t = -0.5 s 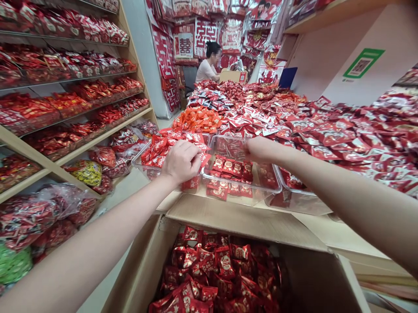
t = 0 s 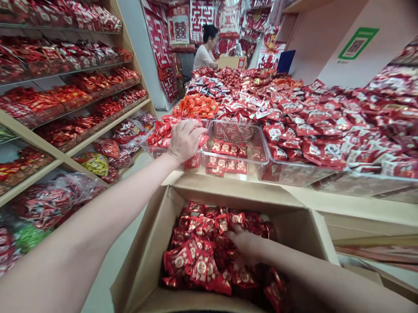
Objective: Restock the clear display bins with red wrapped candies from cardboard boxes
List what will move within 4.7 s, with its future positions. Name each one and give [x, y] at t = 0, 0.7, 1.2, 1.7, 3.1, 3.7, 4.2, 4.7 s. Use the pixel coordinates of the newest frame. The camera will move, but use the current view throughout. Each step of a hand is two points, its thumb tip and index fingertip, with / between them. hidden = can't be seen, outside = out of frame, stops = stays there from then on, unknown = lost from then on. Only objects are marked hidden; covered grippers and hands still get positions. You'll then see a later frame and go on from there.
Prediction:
red wrapped candy with gold print: hidden [236, 222] [225, 218] [221, 224] [207, 211] [227, 204] [239, 203] [238, 208]
left hand: [200, 142]/[208, 136] [239, 236]/[238, 214] [236, 230]/[232, 216] [233, 228]/[232, 222] [220, 207]/[219, 211] [223, 198]/[234, 191] [238, 210]/[243, 205] [232, 217]/[242, 204]
right hand: [245, 272]/[230, 241] [239, 236]/[236, 219] [237, 221]/[232, 216] [241, 219]/[236, 219] [233, 161]/[236, 159] [224, 214]/[224, 208] [250, 199]/[248, 203] [264, 209]/[258, 209]

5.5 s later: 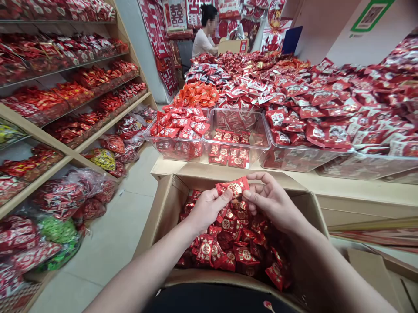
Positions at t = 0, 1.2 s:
left hand: [234, 192]/[241, 192] [238, 190]/[241, 201]
right hand: [247, 192]/[250, 180] [255, 181]/[258, 191]

